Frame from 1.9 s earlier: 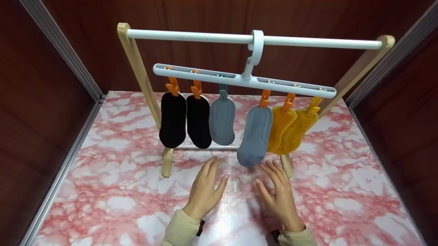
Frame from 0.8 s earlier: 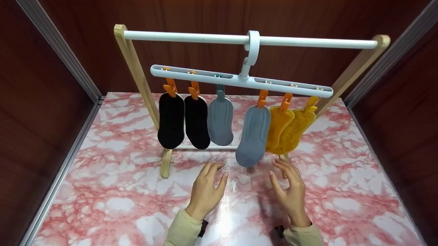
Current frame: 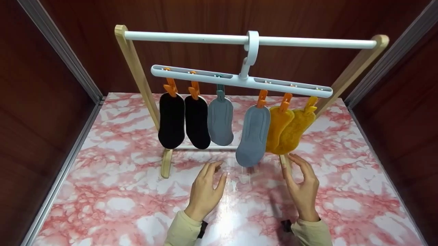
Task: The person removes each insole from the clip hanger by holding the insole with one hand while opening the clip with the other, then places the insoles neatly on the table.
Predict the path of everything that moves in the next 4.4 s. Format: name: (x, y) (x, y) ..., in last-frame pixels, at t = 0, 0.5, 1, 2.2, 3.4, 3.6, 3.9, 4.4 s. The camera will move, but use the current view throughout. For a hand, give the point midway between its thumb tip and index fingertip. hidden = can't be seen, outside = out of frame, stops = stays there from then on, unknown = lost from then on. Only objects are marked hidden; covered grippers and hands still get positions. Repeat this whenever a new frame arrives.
left hand: (229, 166) (228, 167) (225, 169) (221, 174) (219, 176) (219, 177) (219, 177) (224, 175)
right hand: (290, 159) (296, 155) (299, 151) (299, 140) (288, 137) (287, 138) (288, 138) (295, 137)

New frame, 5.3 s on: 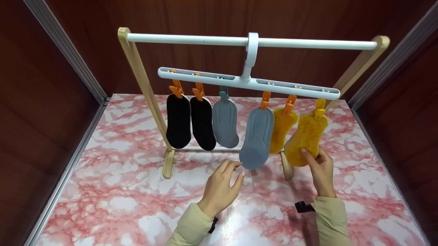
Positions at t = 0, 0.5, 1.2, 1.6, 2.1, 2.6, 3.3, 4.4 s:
yellow insole: (307, 139) (308, 143) (308, 144) (310, 145) (312, 147) (312, 148) (311, 149) (310, 151)
left hand: (247, 166) (273, 151) (300, 137) (310, 130) (318, 121) (323, 115) (326, 112) (327, 109)
right hand: (306, 145) (307, 146) (307, 148) (307, 149) (308, 150) (308, 151) (307, 152) (308, 155)

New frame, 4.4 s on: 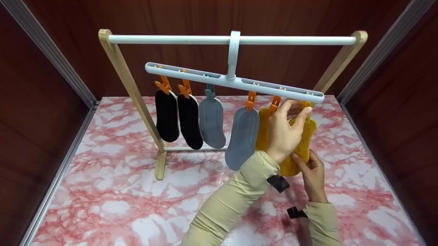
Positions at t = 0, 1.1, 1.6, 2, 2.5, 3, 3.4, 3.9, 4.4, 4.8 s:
yellow insole: (300, 147) (301, 150) (301, 152) (300, 155) (297, 156) (296, 158) (294, 159) (292, 161) (290, 163) (288, 165)
yellow clip: (307, 109) (308, 106) (308, 106) (309, 104) (308, 104) (307, 103) (308, 102) (308, 92) stops
left hand: (312, 104) (312, 103) (313, 103) (312, 102) (311, 103) (310, 102) (310, 104) (306, 106) (301, 110) (295, 115)
right hand: (297, 150) (301, 158) (301, 159) (300, 162) (299, 165) (298, 166) (297, 165) (295, 166) (294, 168) (292, 169)

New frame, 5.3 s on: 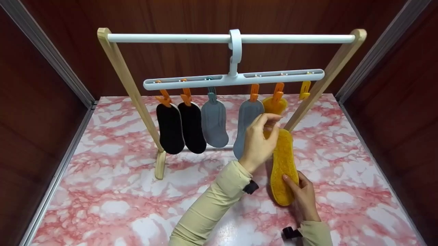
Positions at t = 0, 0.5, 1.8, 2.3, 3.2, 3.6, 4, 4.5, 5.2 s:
yellow insole: (284, 167) (279, 174) (268, 183) stops
left hand: (283, 119) (279, 122) (277, 124) (276, 124) stops
right hand: (287, 170) (283, 175) (271, 180) (272, 180) (277, 182) (276, 184) (275, 186) (275, 177) (275, 160)

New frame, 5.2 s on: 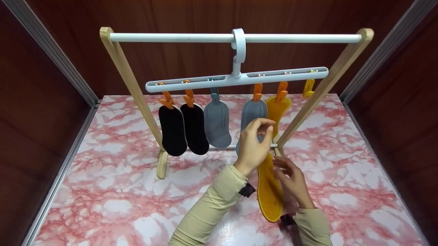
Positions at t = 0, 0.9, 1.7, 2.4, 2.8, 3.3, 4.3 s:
yellow insole: (276, 115) (276, 115) (276, 115) (276, 115) (276, 117) (277, 120) (286, 128)
left hand: (277, 123) (275, 124) (273, 124) (271, 125) (272, 124) (272, 123) (285, 104)
right hand: (277, 161) (281, 146) (280, 135) (274, 129) (270, 129) (272, 129) (287, 135)

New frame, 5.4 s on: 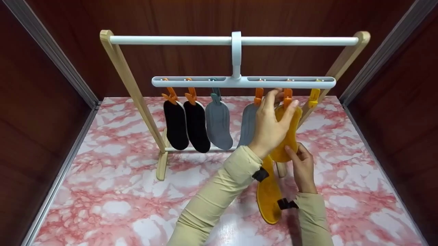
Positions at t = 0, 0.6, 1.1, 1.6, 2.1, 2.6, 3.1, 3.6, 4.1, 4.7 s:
yellow insole: (287, 135) (286, 138) (287, 140) (289, 142) (288, 145) (287, 149) (285, 153) (285, 155) (286, 157) (285, 162)
left hand: (294, 94) (295, 96) (295, 95) (295, 96) (295, 95) (295, 96) (292, 95) (290, 94) (290, 96) (286, 106)
right hand: (288, 142) (287, 144) (289, 147) (291, 150) (292, 153) (292, 158) (291, 161) (292, 163) (294, 166) (294, 170)

